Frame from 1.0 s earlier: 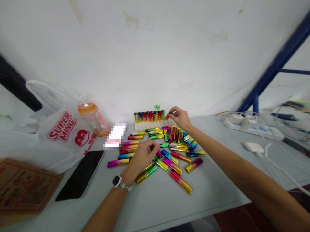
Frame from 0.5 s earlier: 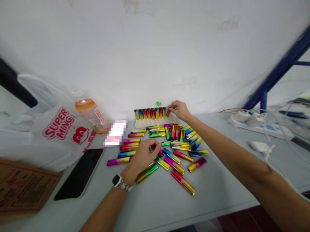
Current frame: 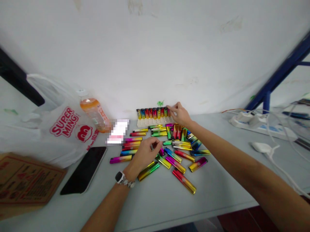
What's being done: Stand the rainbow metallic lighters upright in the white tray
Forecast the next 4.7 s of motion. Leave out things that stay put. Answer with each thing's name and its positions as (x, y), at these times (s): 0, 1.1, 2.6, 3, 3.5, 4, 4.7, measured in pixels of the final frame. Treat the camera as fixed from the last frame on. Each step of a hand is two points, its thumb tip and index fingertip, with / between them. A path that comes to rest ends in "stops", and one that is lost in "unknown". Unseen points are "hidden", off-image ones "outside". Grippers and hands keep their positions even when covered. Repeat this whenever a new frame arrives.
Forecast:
red and gold lighter: (175, 131) (175, 136) (176, 132) (173, 133) (172, 133) (172, 133) (168, 120)
right hand: (170, 111)/(167, 106) (174, 128)/(174, 127) (174, 121)/(174, 136) (169, 127)/(174, 139) (168, 127)/(171, 140) (168, 128)/(171, 139) (165, 118)/(164, 114)

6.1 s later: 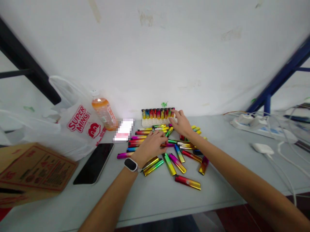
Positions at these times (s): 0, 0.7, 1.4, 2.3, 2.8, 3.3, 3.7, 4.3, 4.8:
magenta and gold lighter: (168, 145) (159, 137) (156, 137) (160, 140) (173, 122) (173, 115) (171, 112) stops
left hand: (167, 148)/(167, 145) (167, 132)/(159, 145) (163, 131)/(157, 144) (169, 139)/(166, 141) (168, 137)/(164, 131) (168, 138)/(167, 139) (169, 142)/(169, 144) stops
right hand: (170, 117)/(171, 110) (169, 127)/(168, 131) (164, 122)/(165, 129) (161, 135)/(162, 134) (175, 114)/(178, 116) (171, 111)/(174, 112) (174, 111)/(171, 110) (170, 113)/(167, 114) (174, 115)/(171, 103)

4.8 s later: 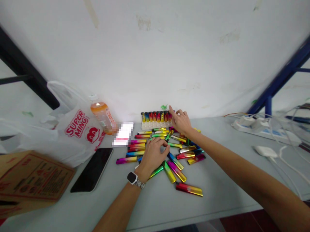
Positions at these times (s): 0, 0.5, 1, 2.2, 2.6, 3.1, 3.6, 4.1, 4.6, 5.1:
gold metallic lighter: hidden (176, 135) (166, 134) (155, 142) (155, 144) (157, 143) (163, 145) (176, 118) (174, 116) (173, 117)
left hand: (168, 146)/(167, 149) (165, 146)/(166, 148) (166, 138)/(165, 134) (153, 133)/(158, 149) (148, 132)/(160, 150) (155, 136)/(159, 151) (156, 137)/(166, 152) (169, 141)/(169, 142) (170, 144)/(170, 146) (163, 144)/(166, 144)
right hand: (173, 119)/(170, 106) (173, 135)/(175, 130) (167, 137)/(169, 139) (170, 137)/(166, 150) (172, 136)/(166, 150) (172, 136)/(167, 151) (163, 146)/(164, 143) (177, 115)/(179, 113) (174, 114)/(173, 114) (175, 125)/(172, 116)

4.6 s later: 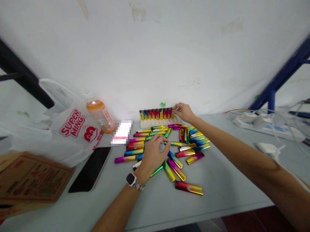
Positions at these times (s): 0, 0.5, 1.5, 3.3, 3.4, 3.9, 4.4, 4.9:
green and gold lighter: (176, 144) (173, 144) (157, 141) (159, 147) (165, 141) (178, 112) (176, 113) (175, 112)
left hand: (169, 142)/(169, 144) (162, 142)/(165, 143) (152, 130)/(163, 137) unknown
right hand: (173, 112)/(172, 111) (174, 122)/(171, 114) (155, 142)/(156, 144) (160, 143)/(160, 140) (167, 136)/(167, 133) (179, 110)/(179, 109) (178, 112)/(175, 107) (173, 135)/(167, 130)

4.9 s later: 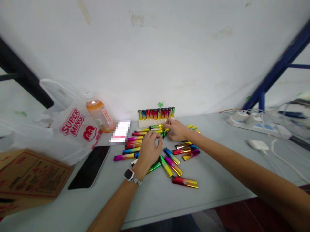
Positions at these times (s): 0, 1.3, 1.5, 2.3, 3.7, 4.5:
green and gold lighter: (166, 133) (151, 139) (152, 139) (158, 136) (148, 116) (149, 116)
left hand: (160, 139)/(162, 140) (158, 135)/(158, 145) (160, 134)/(158, 146) unknown
right hand: (170, 133)/(164, 129) (169, 144)/(162, 141) (169, 144)/(162, 142) (162, 136)/(165, 141) (150, 113)/(150, 113) (159, 134)/(156, 131)

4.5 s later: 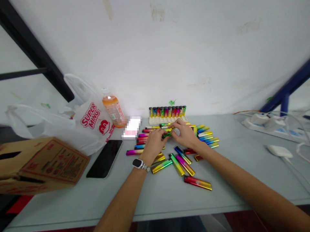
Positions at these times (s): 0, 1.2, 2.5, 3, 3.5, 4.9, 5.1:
green and gold lighter: (166, 135) (171, 135) (167, 137) (157, 114) (157, 114) (159, 113) (159, 113)
green and gold lighter: (163, 131) (163, 131) (163, 131) (163, 131) (163, 131) (171, 137) (170, 136)
left hand: (168, 137)/(167, 135) (168, 128)/(171, 143) (157, 125)/(170, 140) (149, 124)/(154, 125) (151, 126)/(159, 131) (165, 125)/(175, 134) unknown
right hand: (172, 131)/(169, 128) (177, 133)/(173, 132) (168, 136)/(167, 132) (160, 112)/(159, 110) (158, 111)/(157, 110) (171, 139)/(170, 140) (175, 138)/(172, 133)

